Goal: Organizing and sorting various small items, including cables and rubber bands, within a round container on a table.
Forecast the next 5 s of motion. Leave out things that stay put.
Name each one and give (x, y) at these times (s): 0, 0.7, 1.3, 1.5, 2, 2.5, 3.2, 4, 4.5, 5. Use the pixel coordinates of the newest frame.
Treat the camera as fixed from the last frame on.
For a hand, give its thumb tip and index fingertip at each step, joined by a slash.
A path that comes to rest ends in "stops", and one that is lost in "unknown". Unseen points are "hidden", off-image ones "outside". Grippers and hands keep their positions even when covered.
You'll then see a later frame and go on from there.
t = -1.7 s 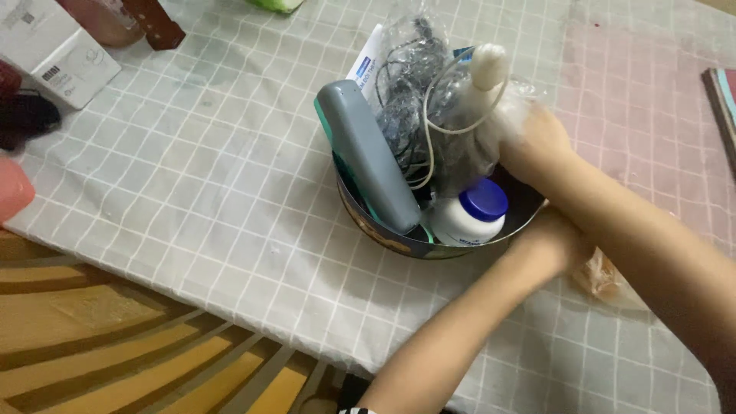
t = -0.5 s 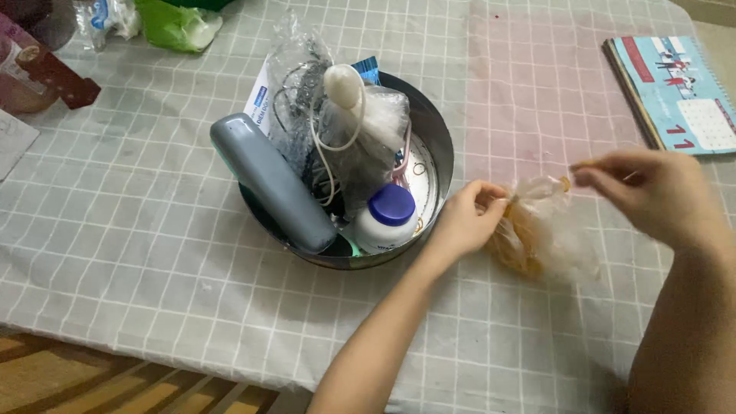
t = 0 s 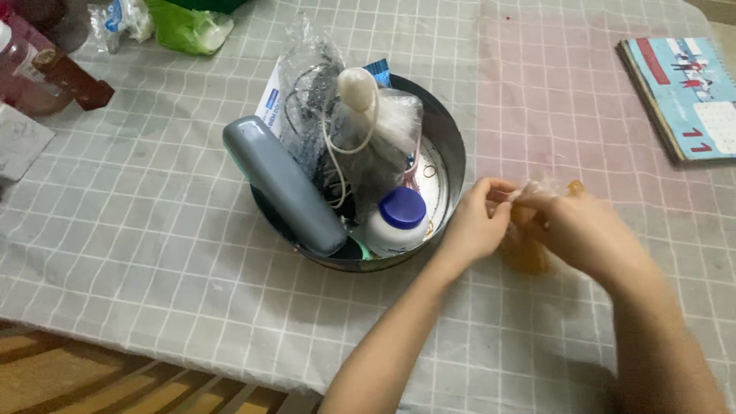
clear bag of rubber bands: (529, 236) (545, 261) (537, 265) (534, 268) (540, 264) (534, 266) (540, 256) (519, 255) (542, 243) (500, 231)
left hand: (508, 204)/(509, 188) (520, 228)/(520, 212) (524, 224)/(523, 206) (524, 224)/(521, 207) (523, 236)/(522, 217) (528, 226)/(525, 208) (514, 227)/(516, 218) (519, 208)/(515, 195) (507, 199)/(504, 181) (496, 193)/(500, 180)
right hand: (530, 223)/(523, 214) (430, 157)/(433, 159) (430, 167)/(435, 172) (429, 166)/(434, 170) (434, 165)/(437, 168) (433, 168)/(437, 168) (443, 166)/(442, 159) (438, 191)/(429, 182) (500, 190)/(501, 173) (510, 224)/(511, 221)

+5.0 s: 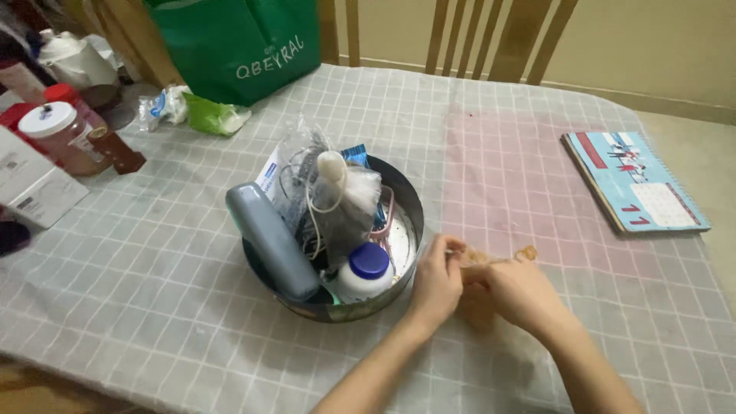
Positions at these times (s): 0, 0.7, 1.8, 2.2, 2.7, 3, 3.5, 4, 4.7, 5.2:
clear bag of rubber bands: (481, 299) (500, 302) (516, 314) (516, 314) (516, 314) (516, 314) (521, 309) (510, 313) (491, 321) (506, 337)
knotted plastic bag with dark contents: (343, 209) (350, 194) (299, 193) (291, 196) (291, 199) (313, 197) (360, 201) stops
white cable: (312, 209) (312, 209) (279, 203) (270, 208) (265, 211) (289, 204) (337, 214) stops
clear bag with black cable: (297, 175) (297, 175) (289, 146) (289, 151) (296, 151) (314, 155) (326, 147) stops
pink curved strap: (389, 207) hidden (396, 162) (395, 152) (393, 141) (429, 187) (431, 213) stops
shiny blue packet: (354, 155) (354, 155) (349, 145) (348, 149) (404, 179) stops
left hand: (459, 260)/(463, 249) (404, 204)/(401, 198) (382, 172)/(377, 174) (371, 166)/(369, 168) (365, 159)/(361, 158) (410, 214)/(391, 190) (503, 302)/(490, 280) (476, 276)/(475, 277) (471, 268)/(473, 262) (488, 278)/(490, 273)
right hand: (476, 290)/(477, 288) (492, 281)/(491, 269) (390, 207)/(388, 199) (406, 209)/(410, 207) (516, 246)/(518, 239) (562, 243)/(553, 227) (563, 249)/(558, 243) (531, 231)/(532, 228) (491, 283)/(479, 274) (505, 308)/(498, 298)

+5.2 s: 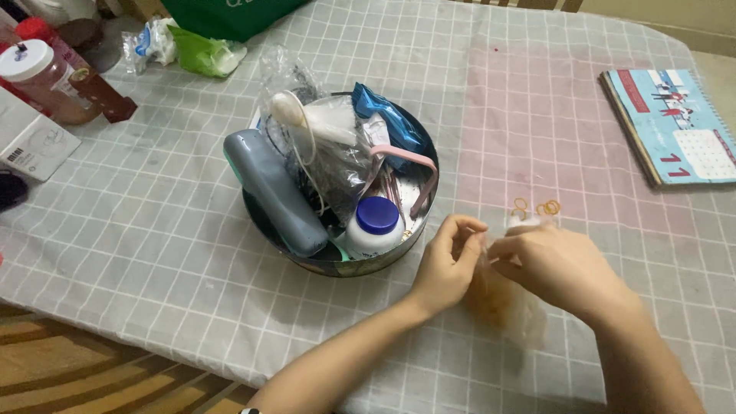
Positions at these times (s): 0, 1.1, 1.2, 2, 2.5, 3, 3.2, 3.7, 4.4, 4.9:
small clump of rubber bands: (550, 208) (538, 210) (543, 210) (551, 214) (551, 214) (551, 214) (550, 215) (547, 217) (547, 216) (541, 221)
single rubber band: (520, 205) (520, 205) (520, 205) (520, 205) (509, 219) hidden hidden hidden hidden hidden
left hand: (478, 235)/(481, 230) (474, 239)/(473, 227) (474, 238)/(472, 227) (466, 233)/(468, 225) stops
right hand: (495, 267)/(489, 257) (538, 211)/(543, 207) (545, 206)/(550, 202) (498, 245)/(494, 233) (515, 220)/(516, 211) (479, 264)/(482, 259) (533, 218)/(522, 210) (553, 223)/(559, 217) (486, 260)/(492, 252) (550, 227)/(552, 219)

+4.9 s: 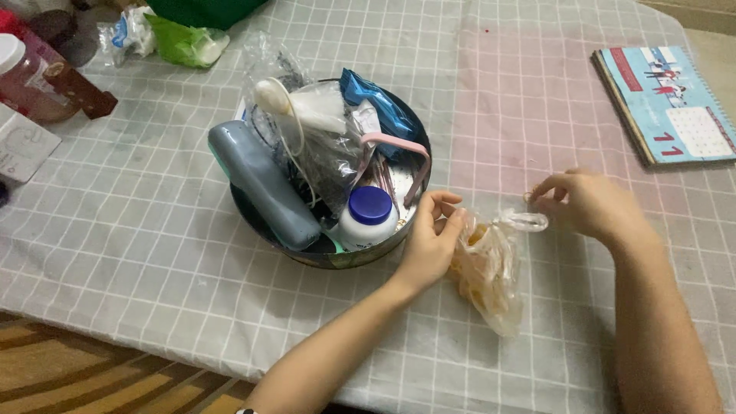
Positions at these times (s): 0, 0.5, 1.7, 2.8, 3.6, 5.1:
clear bag of rubber bands: (489, 270) (486, 268) (490, 267) (487, 277) (495, 294) (545, 254)
small clump of rubber bands: (530, 197) (502, 215) hidden hidden hidden hidden
left hand: (461, 213)/(457, 200) (462, 212)/(457, 199) (464, 212)/(459, 198) (465, 215)/(458, 198) (478, 221)/(467, 200) (518, 267)/(522, 238)
right hand: (539, 202)/(541, 195) (518, 221)/(507, 209) (557, 166)/(559, 160) (548, 194)/(555, 186) (495, 253)/(499, 234) (577, 275)/(614, 251)

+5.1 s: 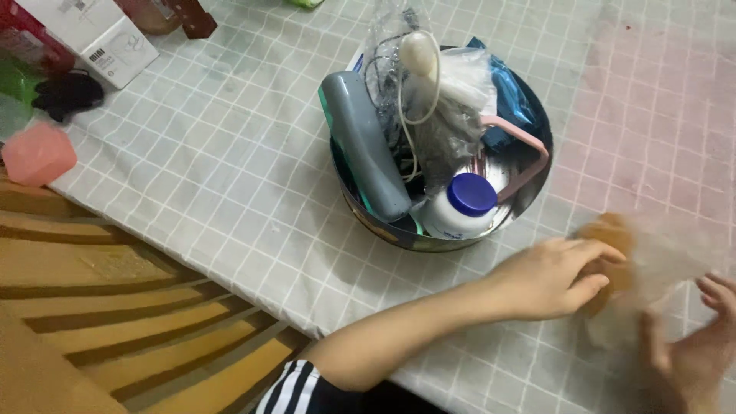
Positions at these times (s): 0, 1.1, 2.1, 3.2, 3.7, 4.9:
clear bag of rubber bands: (627, 276) (571, 224) (536, 229) stops
grey and teal case: (365, 146) (365, 146) (365, 146) (367, 121) (404, 81) (458, 208)
knotted plastic bag with dark contents: (445, 113) (445, 113) (426, 90) (520, 125) (510, 134) (628, 187)
white cable: (411, 121) (411, 121) (395, 102) (521, 144) (522, 140) (577, 184)
left hand: (602, 282)/(610, 254) (437, 177)/(428, 150) (433, 167)/(425, 127) (405, 132)/(347, 76) (424, 130)/(393, 44) (459, 197)/(434, 137)
right hand: (647, 307)/(699, 291) (574, 252)/(579, 223) (514, 184)/(516, 176) (540, 167)/(551, 156) (544, 150)/(547, 148) (655, 203)/(661, 205)

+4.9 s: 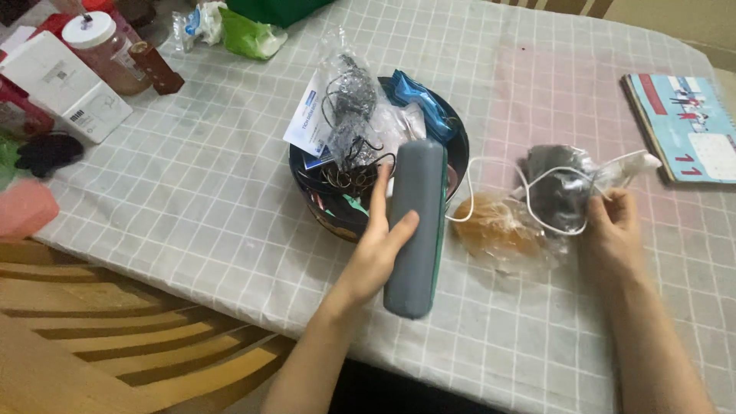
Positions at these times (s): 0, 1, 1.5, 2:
clear bag of rubber bands: (503, 233) (503, 233) (489, 238) (513, 240)
grey and teal case: (416, 228) (426, 125) (436, 130) (436, 130)
knotted plastic bag with dark contents: (569, 186) (545, 184) stops
clear bag with black cable: (350, 106) (350, 106) (361, 125) (365, 134)
left hand: (416, 218)/(389, 167) (417, 113)/(402, 70) (359, 109)/(322, 66) (359, 82)/(353, 65)
right hand: (595, 197)/(600, 198) (514, 252)/(521, 230) (496, 258)/(507, 237) (565, 203)/(578, 207)

